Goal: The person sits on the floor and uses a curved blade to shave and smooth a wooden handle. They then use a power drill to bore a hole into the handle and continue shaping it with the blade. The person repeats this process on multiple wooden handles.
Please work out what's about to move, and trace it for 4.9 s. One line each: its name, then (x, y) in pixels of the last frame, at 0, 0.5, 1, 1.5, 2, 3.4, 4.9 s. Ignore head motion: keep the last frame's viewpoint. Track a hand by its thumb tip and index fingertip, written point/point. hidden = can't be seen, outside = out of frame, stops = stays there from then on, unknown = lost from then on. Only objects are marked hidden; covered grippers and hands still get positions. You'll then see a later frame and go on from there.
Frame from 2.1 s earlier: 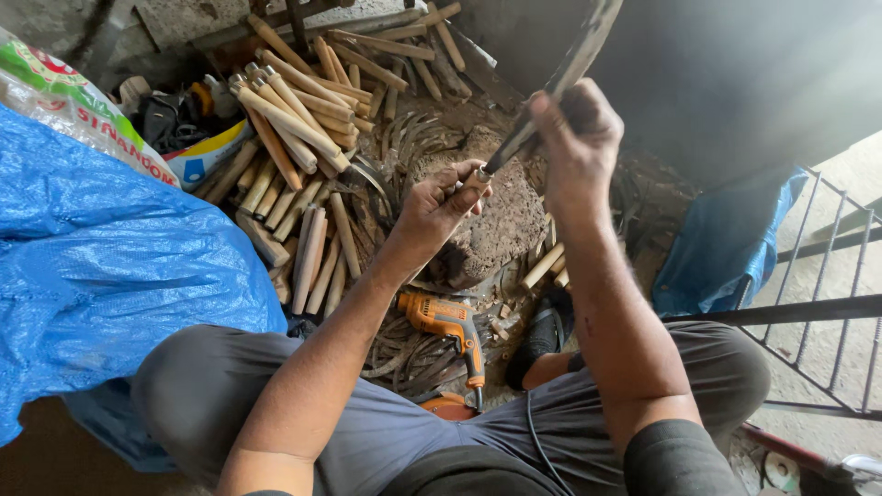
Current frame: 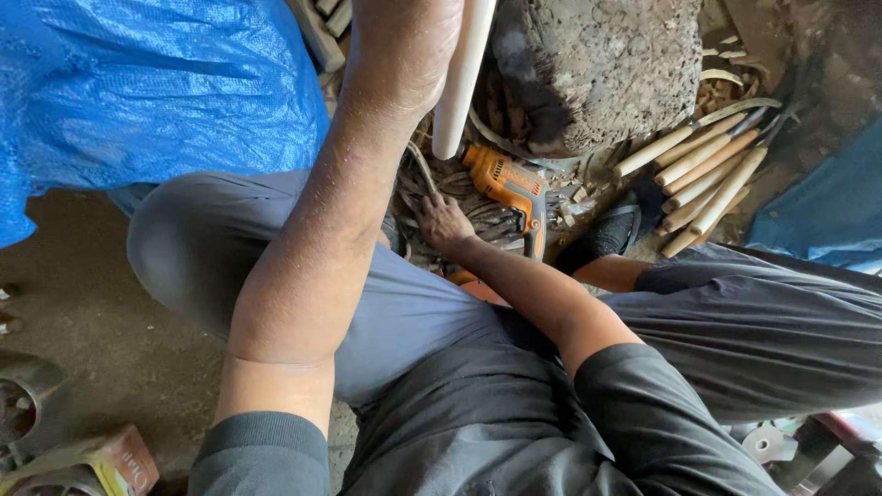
pale wooden handle with metal ferrule: hidden hidden (476, 50) (495, 109) (480, 60) (553, 27) outside
curved steel sickle blade: hidden hidden (526, 122) (609, 26) outside outside outside
orange power drill: (513, 189) (513, 189) (513, 189) (513, 189) (526, 177) (646, 63) (646, 63)
right hand: (426, 229)/(420, 215) (435, 241)/(422, 220) (503, 143)/(509, 137) outside (499, 183)/(543, 150) outside outside

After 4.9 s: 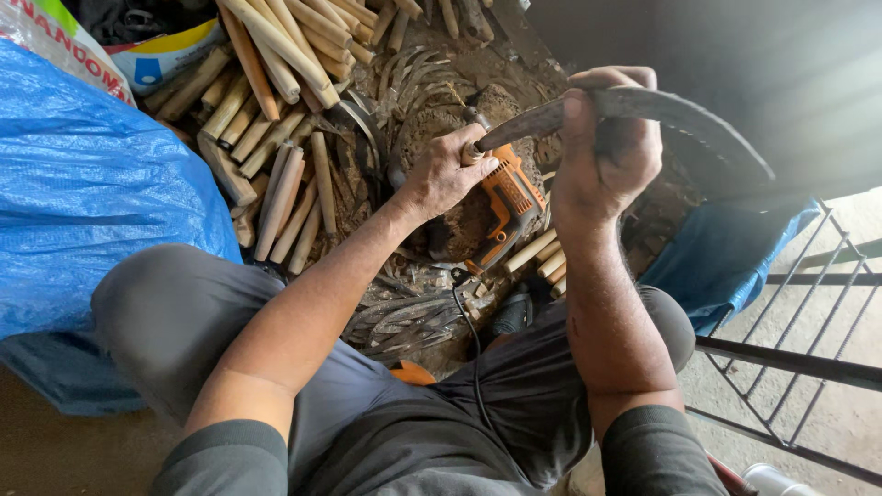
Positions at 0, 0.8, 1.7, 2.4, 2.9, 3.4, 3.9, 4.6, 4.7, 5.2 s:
pale wooden handle with metal ferrule: (469, 156) (462, 153) (456, 207) (459, 211) (466, 219) (472, 208) (484, 163) (479, 169) (477, 161) (430, 167)
curved steel sickle blade: (634, 102) (601, 128) (588, 34) (607, 47) (600, 52) (610, 54) (596, 56) (578, 80) (573, 47) outside
orange power drill: (511, 193) (511, 193) (511, 193) (511, 193) (511, 193) (511, 193) (511, 193) (511, 193) (511, 193) (502, 165)
left hand: (493, 160)/(483, 158) (485, 154)/(479, 151) (488, 184)/(496, 169) (496, 179)/(508, 157) (498, 177)/(514, 165) (502, 184)/(515, 153) (505, 163)/(495, 162) (503, 161)/(496, 160) (502, 161)/(495, 157) (478, 138)/(466, 110)
right hand: (579, 95)/(581, 86) (501, 117)/(500, 116) (573, 64)/(558, 66) (585, 62)/(587, 81) (584, 67)/(602, 34) (576, 79)/(600, 34) (559, 81)/(562, 102) (538, 107)/(539, 123) (538, 102)/(537, 114) (482, 151)/(467, 125)

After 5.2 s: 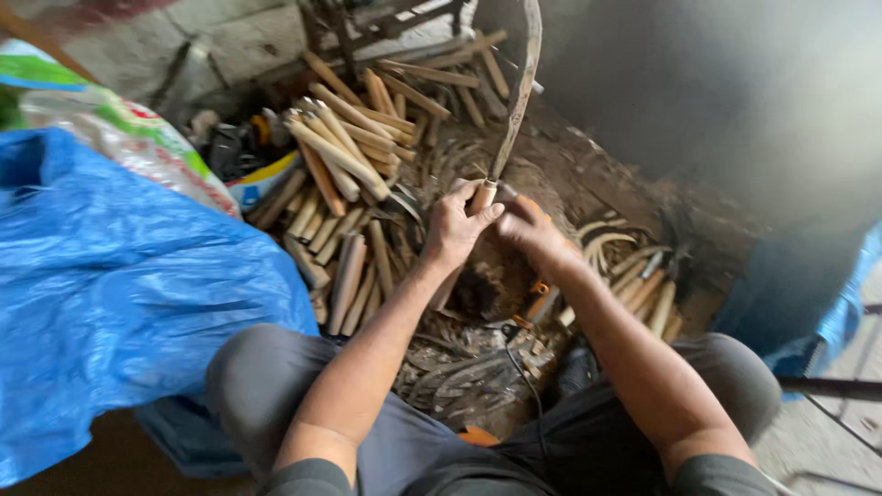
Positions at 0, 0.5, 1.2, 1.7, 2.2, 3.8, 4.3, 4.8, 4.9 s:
pale wooden handle with metal ferrule: (466, 237) (471, 211) (452, 220) (398, 231) (382, 256) hidden hidden (416, 275) (416, 272)
curved steel sickle blade: (528, 76) (470, 37) (439, 83) hidden hidden hidden hidden hidden hidden
left hand: (504, 207)/(491, 186) (486, 212)/(473, 176) (458, 224)/(459, 196) (410, 216)/(406, 200) (382, 219)/(391, 229) unknown
right hand: (507, 217)/(494, 198) (446, 257)/(447, 250) (439, 267)/(450, 241) (447, 280)/(450, 270) (422, 338)/(431, 320) (407, 391)/(386, 365) (391, 351)/(397, 344) (385, 359)/(401, 344) (384, 350)/(400, 335)

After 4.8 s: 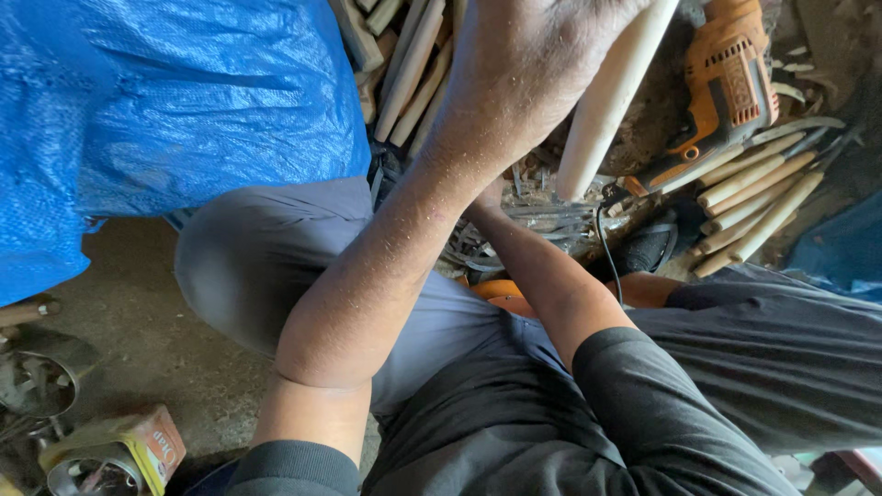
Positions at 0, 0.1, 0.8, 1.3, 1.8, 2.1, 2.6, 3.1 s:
pale wooden handle with metal ferrule: (616, 90) (619, 84) (658, 66) (665, 71) (676, 141) (679, 141) (667, 141) (660, 171)
short metal punch: hidden hidden (464, 175) (744, 90) outside outside outside outside
left hand: outside outside outside outside (723, 102)/(740, 13) (732, 110)/outside (744, 82)/outside (738, 85)/(765, 35)
right hand: (438, 173)/(458, 159) (439, 163)/(460, 148) (461, 176)/(465, 169) (728, 115)/(719, 98) outside outside/(881, 97) outside/(850, 69) (870, 77)/(877, 54)

